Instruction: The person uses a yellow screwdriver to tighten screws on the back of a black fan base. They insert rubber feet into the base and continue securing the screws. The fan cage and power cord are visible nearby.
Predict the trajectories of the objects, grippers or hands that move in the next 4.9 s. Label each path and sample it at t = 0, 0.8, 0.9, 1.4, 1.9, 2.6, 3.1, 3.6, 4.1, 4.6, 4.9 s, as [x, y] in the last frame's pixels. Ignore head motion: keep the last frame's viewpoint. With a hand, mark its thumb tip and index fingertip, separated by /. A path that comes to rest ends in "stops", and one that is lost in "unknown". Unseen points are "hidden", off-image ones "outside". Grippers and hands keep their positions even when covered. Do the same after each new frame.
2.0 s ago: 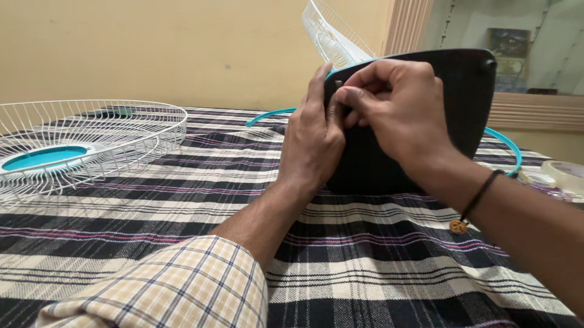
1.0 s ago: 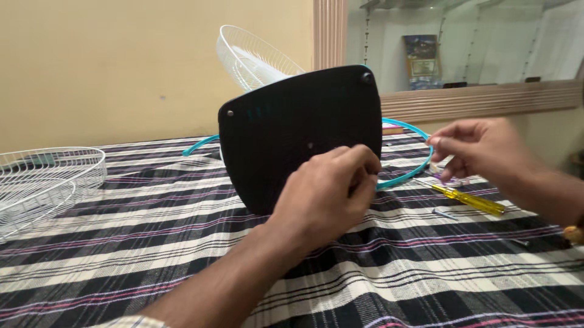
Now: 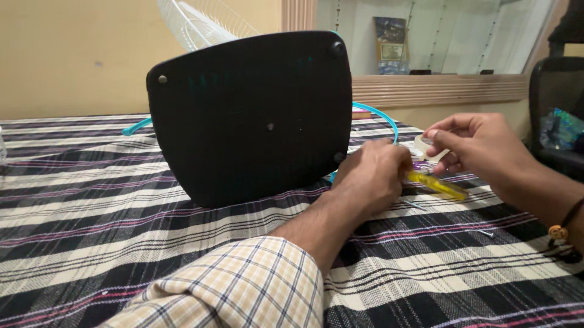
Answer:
yellow screwdriver: [429, 181] [422, 147] [422, 147] [439, 101] [342, 130] [192, 98] [202, 117] [195, 120] [198, 109] [187, 114] [190, 111]
small silver screw: [162, 79] [162, 79] [162, 79] [162, 79] [162, 79] [162, 79] [162, 79] [197, 80] [208, 76] stops
left hand: [400, 174]/[408, 169] [383, 136]/[397, 126] [386, 136]/[398, 126] [382, 109]/[385, 72] [234, 83]/[187, 17] [228, 83]/[199, 66] [235, 81]/[211, 59] [237, 87]/[214, 59] [241, 82]/[214, 62] stops
right hand: [434, 131]/[429, 136] [420, 136]/[405, 149] [410, 150]/[398, 162] [417, 106]/[402, 123] [352, 142]/[350, 137] [234, 108]/[222, 88] [242, 127]/[228, 101] [239, 128]/[222, 105] [244, 117]/[229, 93] [237, 120]/[220, 95] [237, 116]/[218, 96]

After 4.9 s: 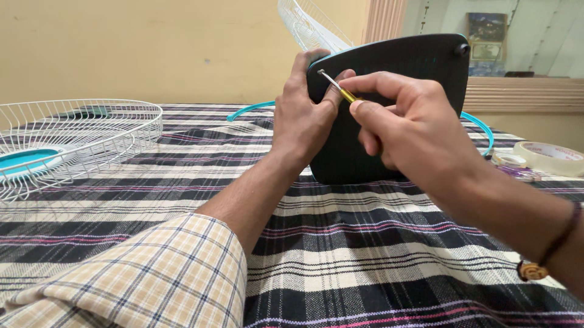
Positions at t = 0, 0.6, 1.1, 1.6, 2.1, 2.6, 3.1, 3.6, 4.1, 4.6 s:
yellow screwdriver: [349, 97] [356, 92] [363, 78] [363, 95] [355, 94] [359, 89] [374, 62] [366, 90] [361, 90] [358, 96]
right hand: [354, 107]/[335, 88] [377, 88]/[347, 90] [375, 83]/[366, 91] [362, 104]/[360, 93] [357, 98]/[352, 87] [378, 84]/[341, 86] [382, 78]/[379, 73] [361, 98]/[355, 79] [357, 91]/[352, 82] [379, 84]/[370, 92]

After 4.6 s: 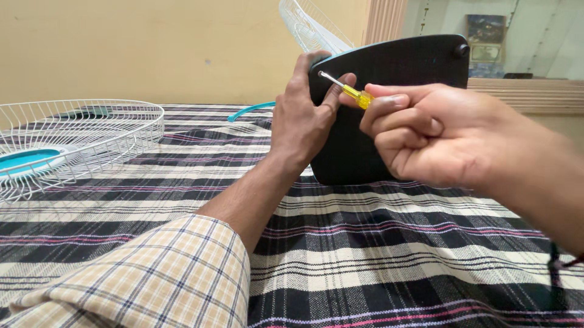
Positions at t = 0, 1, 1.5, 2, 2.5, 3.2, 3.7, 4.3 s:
yellow screwdriver: [360, 97] [369, 87] [355, 83] [383, 85] [365, 92] [367, 88] [361, 94] [379, 73]
right hand: [380, 85]/[371, 93] [366, 96]/[362, 79] [364, 82]/[360, 84] [384, 72]/[358, 90] [372, 94]/[367, 85] [359, 92]/[355, 76] [371, 83]/[363, 92] [395, 72]/[385, 71]

